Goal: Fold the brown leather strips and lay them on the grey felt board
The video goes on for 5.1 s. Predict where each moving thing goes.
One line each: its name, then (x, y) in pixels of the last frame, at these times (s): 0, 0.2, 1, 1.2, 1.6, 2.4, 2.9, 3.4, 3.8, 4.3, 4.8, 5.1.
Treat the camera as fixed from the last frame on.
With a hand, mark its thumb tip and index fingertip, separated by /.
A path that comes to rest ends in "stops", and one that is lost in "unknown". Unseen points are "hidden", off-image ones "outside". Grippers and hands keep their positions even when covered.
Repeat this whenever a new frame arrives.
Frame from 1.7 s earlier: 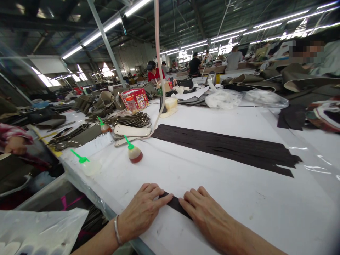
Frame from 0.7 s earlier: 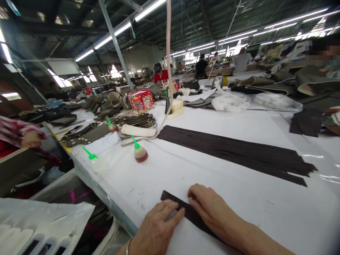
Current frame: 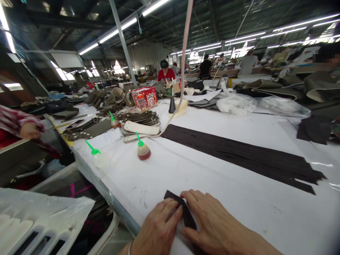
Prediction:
dark brown leather strip: (210, 234) (212, 229) (211, 220) (211, 216) (207, 218) (200, 216) (202, 219) (201, 219) (200, 219) (205, 217) (211, 223) (209, 220)
left hand: (174, 222)/(184, 209) (173, 220)/(183, 208) (171, 219)/(183, 206) (171, 219)/(183, 207) (160, 208)/(169, 203) (157, 194)/(167, 190) (157, 195)/(170, 189) (157, 197)/(170, 189) (158, 200)/(176, 193) (157, 199)/(178, 193) (186, 214)/(199, 204) (159, 197)/(171, 191)
right hand: (189, 227)/(181, 206) (207, 211)/(192, 195) (189, 191)/(187, 198) (187, 187)/(186, 194) (182, 196)/(176, 192) (181, 197)/(174, 198) (186, 200)/(178, 200) (186, 201)/(180, 202) (186, 203)/(177, 199) (205, 212)/(196, 213) (205, 214)/(198, 214) (207, 216)/(203, 219)

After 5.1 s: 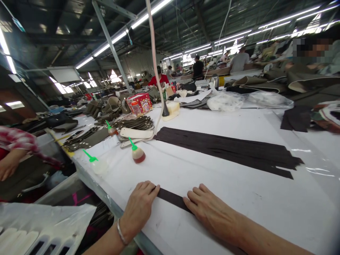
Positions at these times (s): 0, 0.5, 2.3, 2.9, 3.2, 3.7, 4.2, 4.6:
dark brown leather strip: (197, 211) (203, 215) (191, 209) (188, 207) (186, 206) stops
left hand: (152, 194)/(164, 188) (176, 210)/(188, 199) (161, 198)/(169, 188) (161, 197)/(169, 187) (161, 194)/(168, 186) (162, 197)/(169, 188) (170, 213)/(179, 191) (155, 186)/(156, 178)
right hand: (194, 207)/(191, 210) (204, 208)/(194, 209) (195, 209)/(190, 193) (193, 202)/(181, 199) (193, 204)/(182, 200) (191, 203)/(182, 198) stops

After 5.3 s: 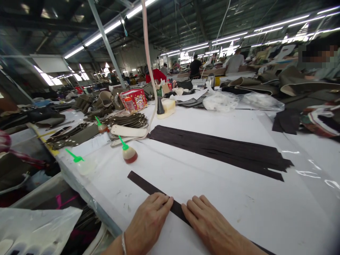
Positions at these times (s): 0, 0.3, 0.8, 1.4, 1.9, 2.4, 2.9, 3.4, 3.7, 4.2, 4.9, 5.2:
dark brown leather strip: (189, 217) (192, 219) (204, 227) (218, 237) (224, 241) (226, 243) (226, 242) (230, 245) (231, 246) (223, 242) (222, 241) (220, 240)
left hand: (168, 211)/(177, 199) (169, 213)/(180, 202) (174, 214)/(186, 206) (192, 229)/(207, 219) (189, 230)/(213, 222) (193, 230)/(212, 224) (174, 220)/(191, 213) (213, 246)/(230, 235) (211, 244)/(231, 236) (214, 242)/(238, 239) outside/(257, 252) outside
right hand: (193, 218)/(183, 210) (206, 226)/(190, 214) (222, 234)/(208, 227) (232, 242)/(215, 234) (242, 251)/(228, 243) outside/(229, 243) outside/(233, 246) outside/(239, 250) outside outside outside outside

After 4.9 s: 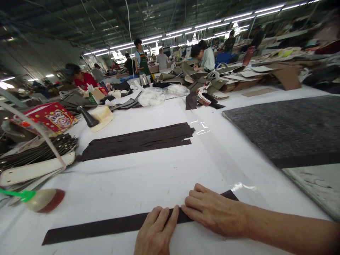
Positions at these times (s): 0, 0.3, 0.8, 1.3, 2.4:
dark brown leather strip: (151, 220) (150, 221) (149, 222) (152, 231) (164, 224)
left hand: (162, 225)/(176, 206) (167, 223)/(182, 205) (164, 225)/(187, 206) (177, 225)/(193, 213) (190, 221)/(202, 209)
right hand: (192, 213)/(188, 214) (202, 211)/(197, 213) (220, 212)/(210, 211) (233, 212)/(222, 210) (261, 207)/(234, 198)

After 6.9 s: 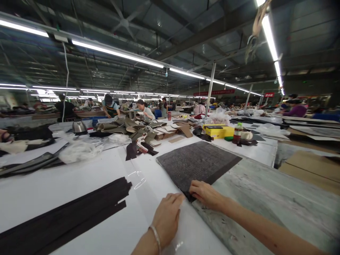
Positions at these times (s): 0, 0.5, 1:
left hand: (175, 211)/(185, 198) (183, 204)/(189, 187) (188, 208)/(195, 203)

